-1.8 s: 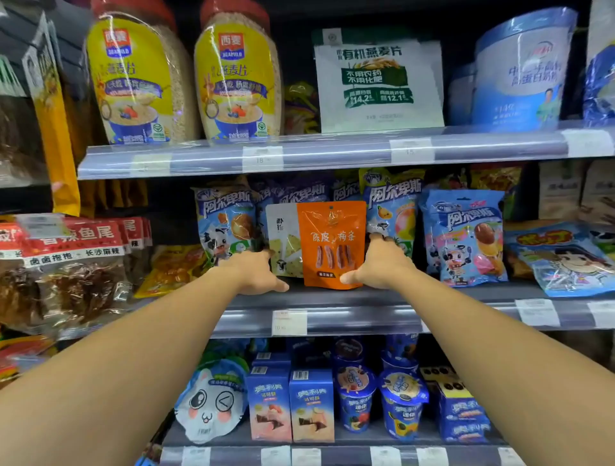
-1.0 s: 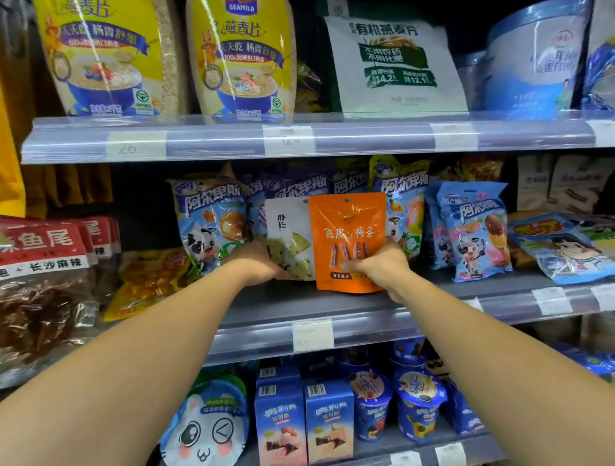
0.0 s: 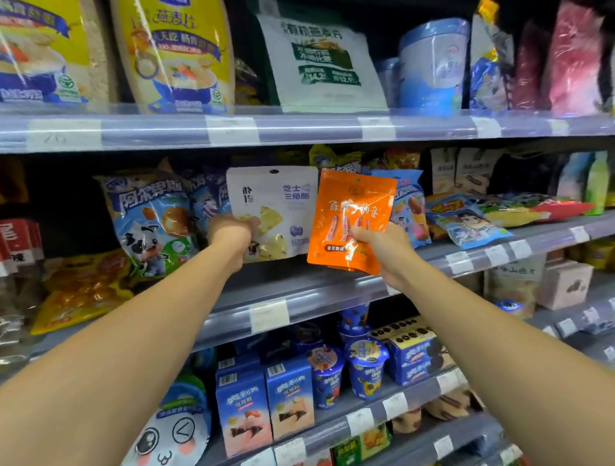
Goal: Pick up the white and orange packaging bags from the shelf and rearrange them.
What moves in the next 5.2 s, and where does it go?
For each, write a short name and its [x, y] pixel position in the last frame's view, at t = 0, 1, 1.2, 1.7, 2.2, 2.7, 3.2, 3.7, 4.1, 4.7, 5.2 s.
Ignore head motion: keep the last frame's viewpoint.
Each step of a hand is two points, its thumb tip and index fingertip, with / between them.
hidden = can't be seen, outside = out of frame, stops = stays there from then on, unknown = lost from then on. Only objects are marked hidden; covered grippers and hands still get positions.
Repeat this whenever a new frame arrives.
white triangle cheese pouch: [273, 212] outside outside outside outside outside outside outside outside [587, 252] [583, 253]
orange plum strip pouch: [351, 221] outside outside outside outside outside outside outside outside [591, 251] [570, 250]
left hand: [255, 216]/[246, 212] outside outside outside outside outside outside outside outside [585, 255]/[582, 257] [578, 257]/[582, 256]
right hand: [349, 229]/[353, 220] outside outside outside outside outside outside outside outside [595, 254]/[585, 255] [570, 259]/[569, 250]

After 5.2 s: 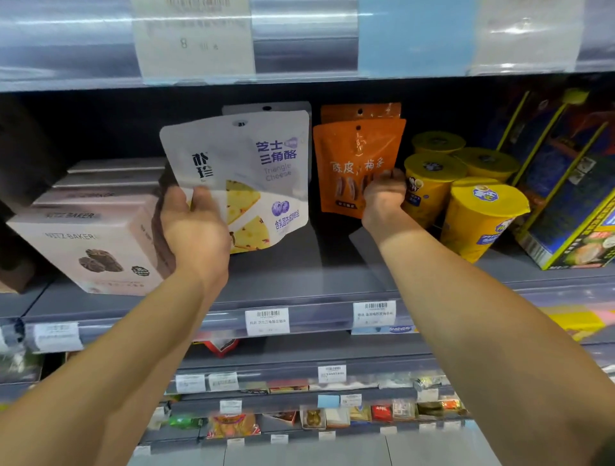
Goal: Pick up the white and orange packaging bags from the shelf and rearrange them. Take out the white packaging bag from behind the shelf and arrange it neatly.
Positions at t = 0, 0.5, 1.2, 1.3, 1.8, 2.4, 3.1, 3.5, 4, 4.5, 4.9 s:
white triangle cheese pouch: [242, 180] [236, 169] [253, 168] [253, 168] [260, 173] [266, 172] [234, 173] stops
left hand: [196, 187]/[209, 187] [191, 173]/[200, 167] [210, 176]/[220, 180] [212, 173]/[221, 177] [220, 178]/[225, 180] [244, 181]/[233, 181] [230, 274]/[216, 218] outside/[55, 304] unknown
right hand: [361, 190]/[388, 168] [359, 191]/[371, 201] [339, 300]/[359, 272] [339, 299]/[359, 271] [339, 298]/[359, 270] [338, 296]/[357, 270] [283, 295]/[311, 212] outside/[307, 197] unknown

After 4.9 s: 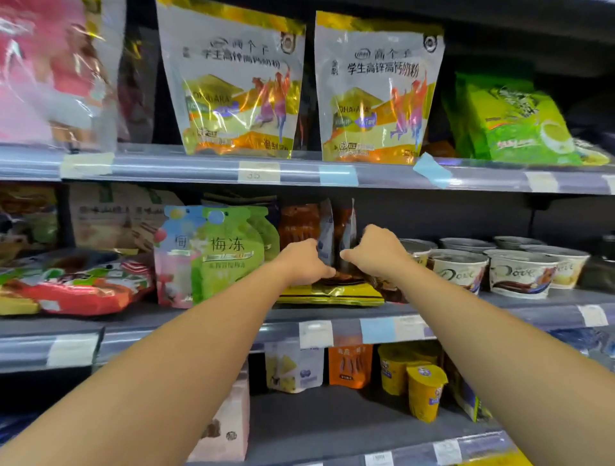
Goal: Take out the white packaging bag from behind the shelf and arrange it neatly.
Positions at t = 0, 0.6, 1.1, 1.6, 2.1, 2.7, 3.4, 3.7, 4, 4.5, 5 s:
white triangle cheese pouch: [326, 231] [325, 221] [322, 222] [324, 227] [360, 237] [398, 351] [319, 430] [307, 392] [304, 381] [295, 375] [296, 378]
white triangle cheese pouch: [349, 229] [349, 227] [344, 226] [350, 239] [395, 261] [485, 374] [420, 456] [408, 465] [390, 451] [382, 444] [377, 414]
left hand: [336, 269]/[314, 242] [345, 250]/[336, 247] [330, 241]/[319, 234] [329, 253]/[319, 245] [353, 277]/[346, 264] [377, 371]/[376, 366] [302, 445]/[298, 432] [287, 403]/[285, 397] [279, 393]/[283, 388] [272, 392]/[272, 380] [280, 413]/[275, 406]
right hand: [338, 251]/[361, 243] [342, 224]/[350, 225] [339, 231]/[348, 226] [355, 241]/[357, 235] [409, 258]/[414, 271] [520, 375]/[520, 384] [457, 460]/[448, 456] [439, 463]/outside [419, 451]/[409, 450] [408, 443]/[397, 441] [401, 417]/[393, 412]

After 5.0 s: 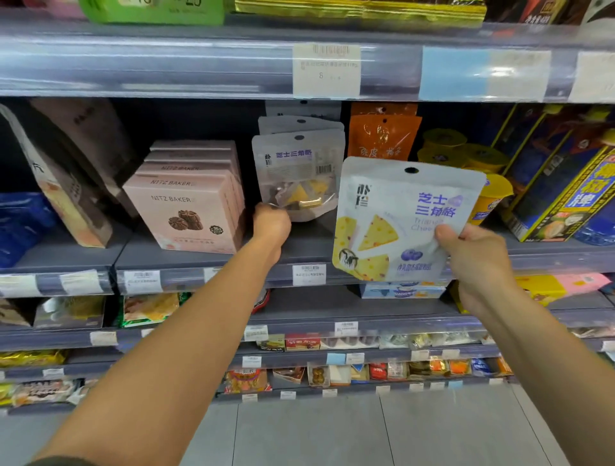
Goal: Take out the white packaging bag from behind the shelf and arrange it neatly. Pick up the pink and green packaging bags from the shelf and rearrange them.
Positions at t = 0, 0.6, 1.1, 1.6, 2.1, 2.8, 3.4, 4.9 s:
white triangle cheese pouch: [299, 176] [296, 142] stops
white triangle cheese pouch: [404, 221] [381, 197] [380, 189] [298, 191] [293, 196] stops
green plum jelly pouch: [154, 11] [154, 11] [154, 11] [154, 11] [154, 11] [154, 11] [154, 11] outside
left hand: [279, 215]/[274, 207] [289, 236]/[287, 224] [287, 233]/[280, 229] [281, 275]/[278, 262] [281, 275]/[279, 262] [296, 254]/[286, 205] unknown
right hand: [438, 227]/[428, 220] [417, 204]/[407, 195] [414, 194]/[406, 186] [331, 194]/[322, 193] [329, 202]/[323, 199] [343, 227]/[369, 177] unknown

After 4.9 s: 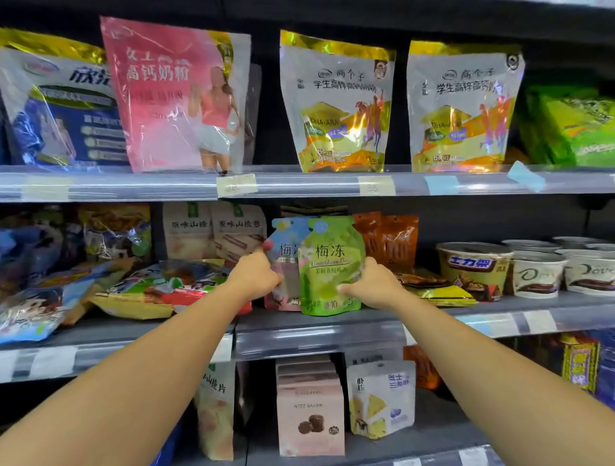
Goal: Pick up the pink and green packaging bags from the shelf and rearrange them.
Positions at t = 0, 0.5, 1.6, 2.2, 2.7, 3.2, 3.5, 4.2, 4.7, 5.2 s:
pink and blue plum jelly pouch: [284, 264] [283, 266] [352, 306] [466, 452] outside outside outside outside outside outside
green plum jelly pouch: [332, 266] [334, 266] [418, 295] [510, 401] outside outside outside [414, 461] [402, 448] [411, 456]
left hand: [281, 276]/[263, 260] [266, 263]/[263, 255] [326, 294]/[319, 288] [413, 419]/[415, 413] outside outside outside outside outside outside
right hand: [334, 287]/[361, 265] [333, 286]/[351, 272] [464, 315]/[467, 311] [576, 423]/[586, 428] outside outside outside [430, 465]/[430, 465] [421, 446]/[417, 436] [421, 436]/[422, 420]

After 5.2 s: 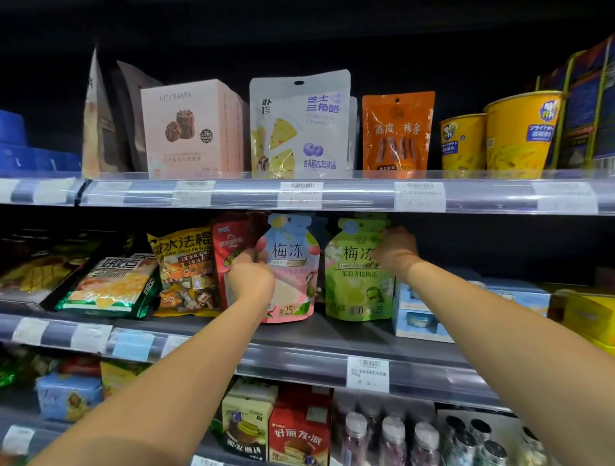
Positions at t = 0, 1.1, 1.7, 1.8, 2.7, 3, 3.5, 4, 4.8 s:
green plum jelly pouch: [359, 270] [359, 271] [356, 270] [341, 270] [341, 270] [341, 270] [341, 270] hidden hidden
left hand: [257, 258]/[265, 244] [282, 310]/[297, 304] [306, 322]/[294, 325] [306, 324]/[297, 320] [197, 120]/[232, 110] outside outside outside outside
right hand: [377, 243]/[387, 234] [373, 260]/[385, 237] [384, 260]/[396, 242] [379, 267]/[391, 244] [250, 128]/[307, 107] outside outside outside outside

